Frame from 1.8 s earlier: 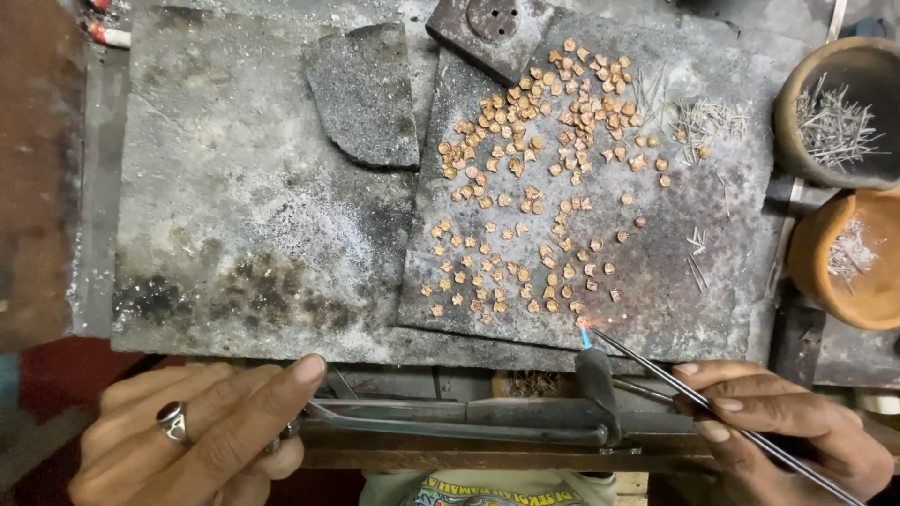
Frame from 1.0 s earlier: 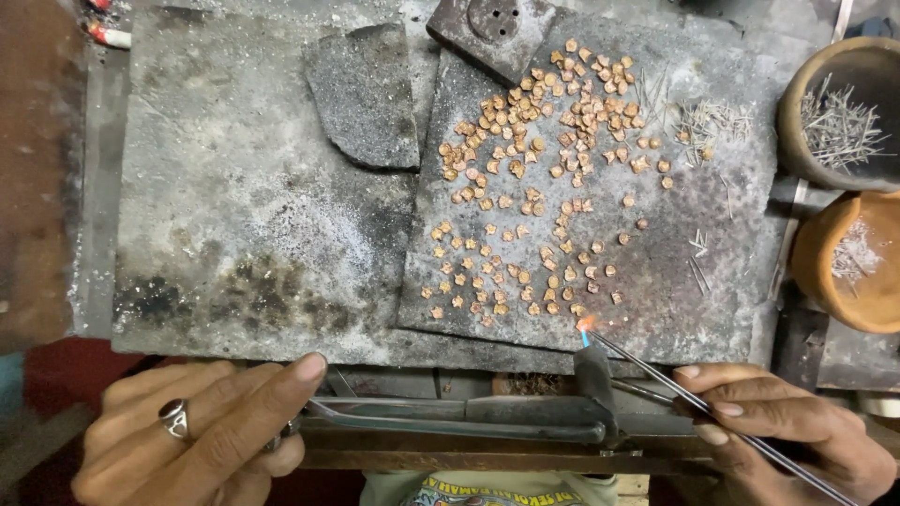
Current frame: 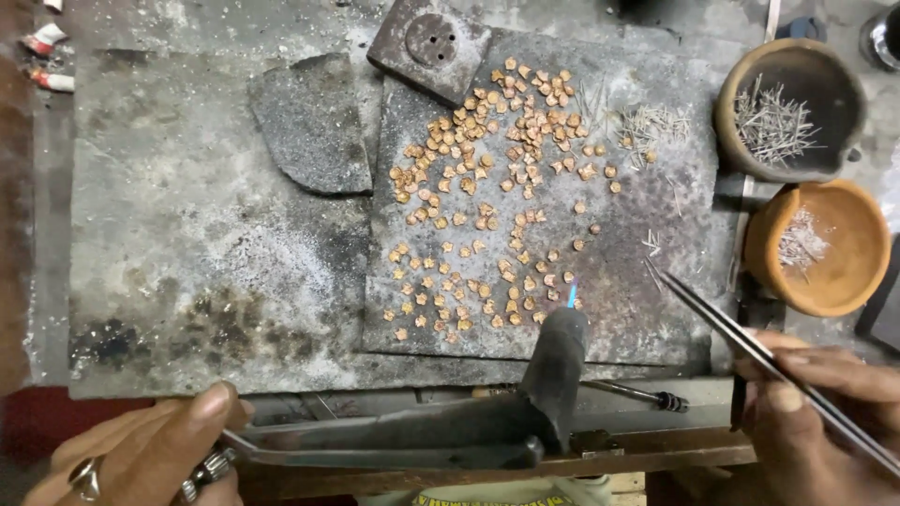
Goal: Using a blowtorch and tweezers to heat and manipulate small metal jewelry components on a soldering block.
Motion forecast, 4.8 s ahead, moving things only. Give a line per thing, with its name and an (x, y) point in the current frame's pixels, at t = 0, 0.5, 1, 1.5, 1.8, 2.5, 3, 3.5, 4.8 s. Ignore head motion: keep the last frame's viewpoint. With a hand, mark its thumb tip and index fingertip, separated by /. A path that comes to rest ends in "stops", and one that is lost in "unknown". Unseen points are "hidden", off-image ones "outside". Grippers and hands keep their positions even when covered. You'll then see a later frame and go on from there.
metal blowtorch: (401, 436) (436, 414) (447, 409) (470, 428) (476, 419) (474, 418) (462, 418) (404, 428) (406, 419)
long steel tweezers: (780, 372) (785, 331) (759, 210) (748, 418) (738, 419) (732, 419) (729, 417) (679, 416) (664, 410)
left hand: (242, 451)/(216, 366) (270, 434)/(261, 369) (263, 418)/(279, 373) (282, 411)/(319, 395) (303, 407)/(327, 391) (322, 434)/(328, 392) (282, 416)/(299, 396) (230, 425)/(236, 405) (244, 429)/(247, 395)
right hand: (768, 384)/(790, 371) (780, 323)/(786, 315) (798, 197)/(776, 207) (726, 413)/(757, 410) (716, 416)/(745, 419) (711, 414)/(738, 415) (718, 428)/(747, 421) (667, 427)/(678, 406) (653, 420)/(660, 405)

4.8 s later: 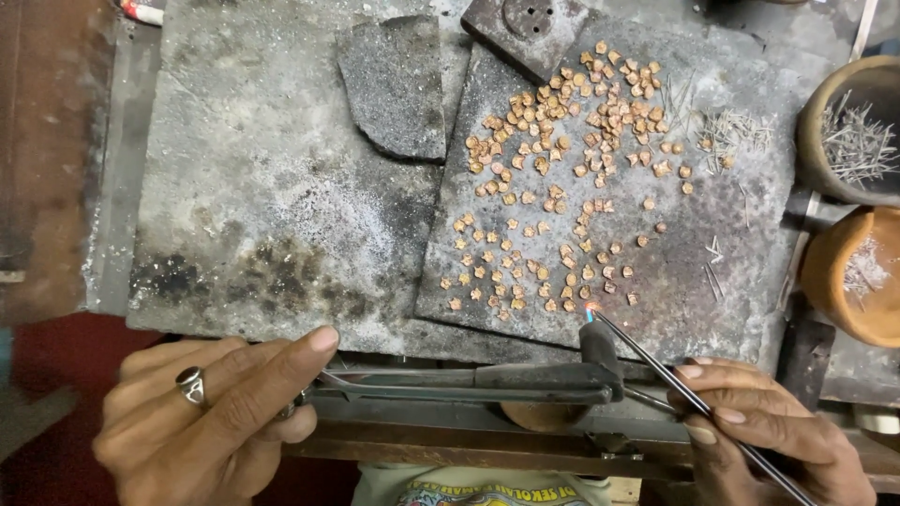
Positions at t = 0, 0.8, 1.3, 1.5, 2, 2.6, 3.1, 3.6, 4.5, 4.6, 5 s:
metal blowtorch: (471, 382) (406, 373) (396, 380) (403, 374) (448, 367) (523, 400) (524, 400) (525, 397) (486, 372) (474, 368) (492, 354)
long steel tweezers: (710, 413) (722, 422) (890, 395) (874, 384) (879, 344) (798, 429) (788, 427) (784, 424) (766, 419) (750, 423) (743, 402)
left hand: (312, 371)/(321, 337) (234, 410)/(240, 319) (290, 442)/(265, 301) (290, 428)/(282, 310) (296, 399)/(307, 314) (345, 365)/(378, 343) (357, 367)/(385, 345) (357, 364)/(385, 344) (293, 354)/(327, 327) (297, 368)/(309, 322) (302, 342)/(330, 321)
right hand: (694, 422)/(709, 407) (695, 422)/(733, 414) (842, 365)/(872, 370) (829, 361)/(860, 366) (847, 341)/(887, 330) (759, 419)/(786, 418) (746, 423)/(772, 412) (745, 422)/(768, 408) (757, 432)/(772, 414) (733, 426)/(754, 411) (728, 400)/(745, 394)

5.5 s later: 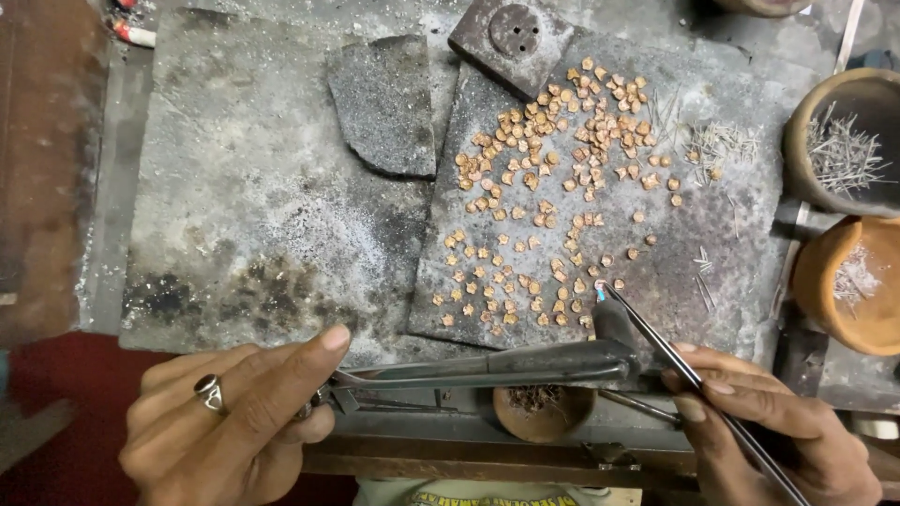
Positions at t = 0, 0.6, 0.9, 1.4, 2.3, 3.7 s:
metal blowtorch: (485, 370) (488, 367) (490, 366) (444, 361) (335, 390) (320, 397)
long steel tweezers: (706, 396) (703, 395) (703, 396) (711, 400) (845, 368) outside
left hand: (318, 370)/(332, 339) (327, 372)/(334, 336) (327, 371)/(335, 336) (265, 382)/(266, 327) (182, 332)/(240, 382) (254, 441)/(223, 355)
right hand: (690, 389)/(705, 397) (689, 386)/(698, 388) (689, 384)/(697, 391) (680, 391)/(699, 395) (814, 361)/(843, 344) (874, 227)/(879, 201)

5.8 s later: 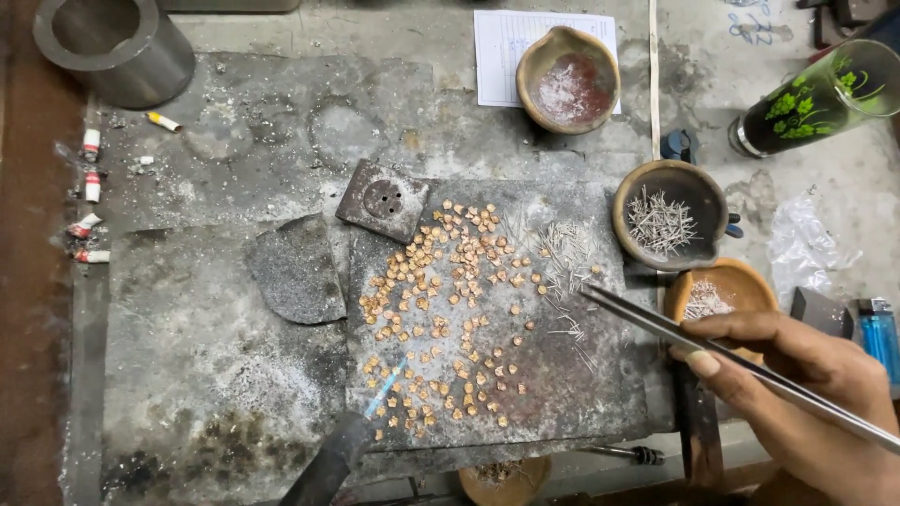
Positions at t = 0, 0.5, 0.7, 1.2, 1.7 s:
long steel tweezers: (742, 365) (756, 353) (744, 348) (746, 402) (752, 413)
right hand: (691, 350)/(693, 322) (698, 335)/(701, 309) (683, 327)/(690, 298) (683, 386)/(691, 355) (702, 400)/(716, 368)

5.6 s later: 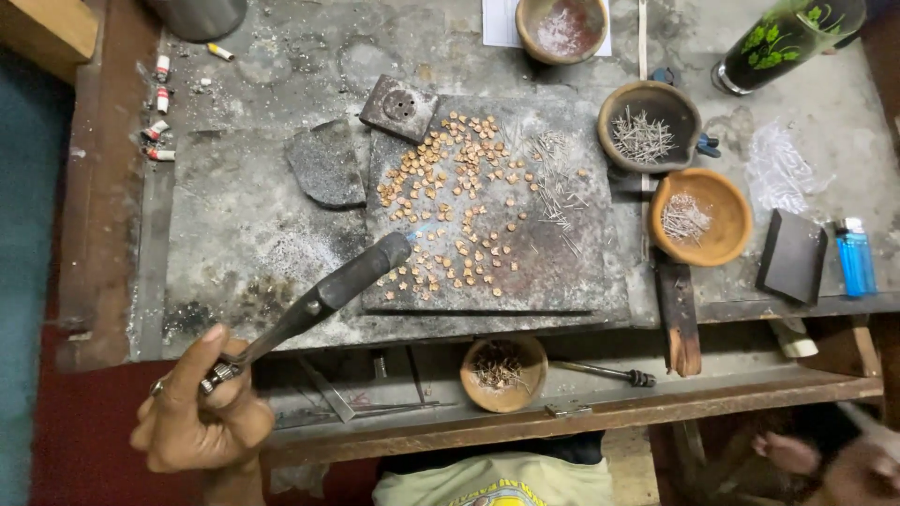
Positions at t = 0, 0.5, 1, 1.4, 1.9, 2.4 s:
metal blowtorch: (307, 312) (315, 314) (329, 320) (346, 313) (386, 239) (400, 261)
long steel tweezers: (869, 426) (830, 402) (782, 373) (685, 358) (676, 278) (715, 261)
left hand: (214, 378)/(208, 341) (221, 378)/(218, 338) (235, 373)/(226, 337) (252, 374)/(240, 335) (276, 304)/(274, 257) (294, 308)/(288, 273)

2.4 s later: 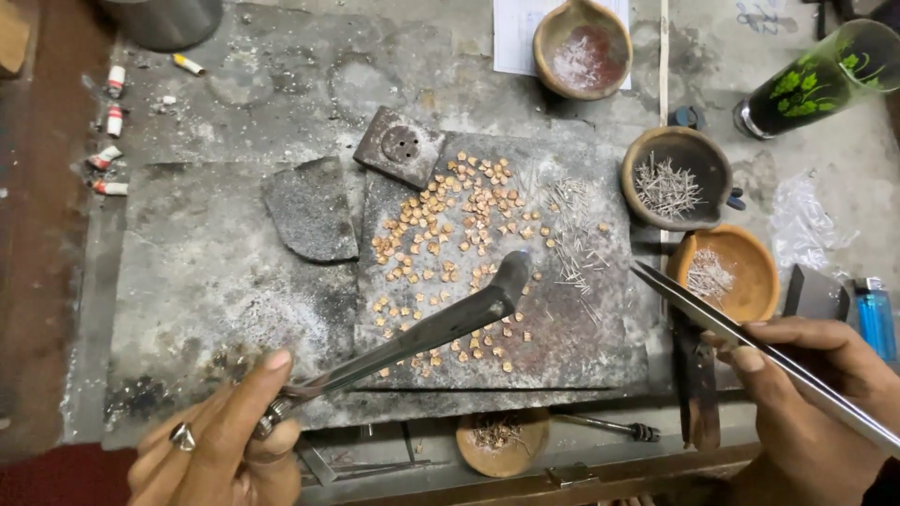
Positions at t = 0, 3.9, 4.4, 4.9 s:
metal blowtorch: (408, 343) hidden (401, 382) (405, 378)
long steel tweezers: (766, 353) (714, 257) stops
right hand: (733, 338)/(761, 329) (658, 252)/(665, 233) (664, 247)/(676, 228) (667, 253)/(678, 235)

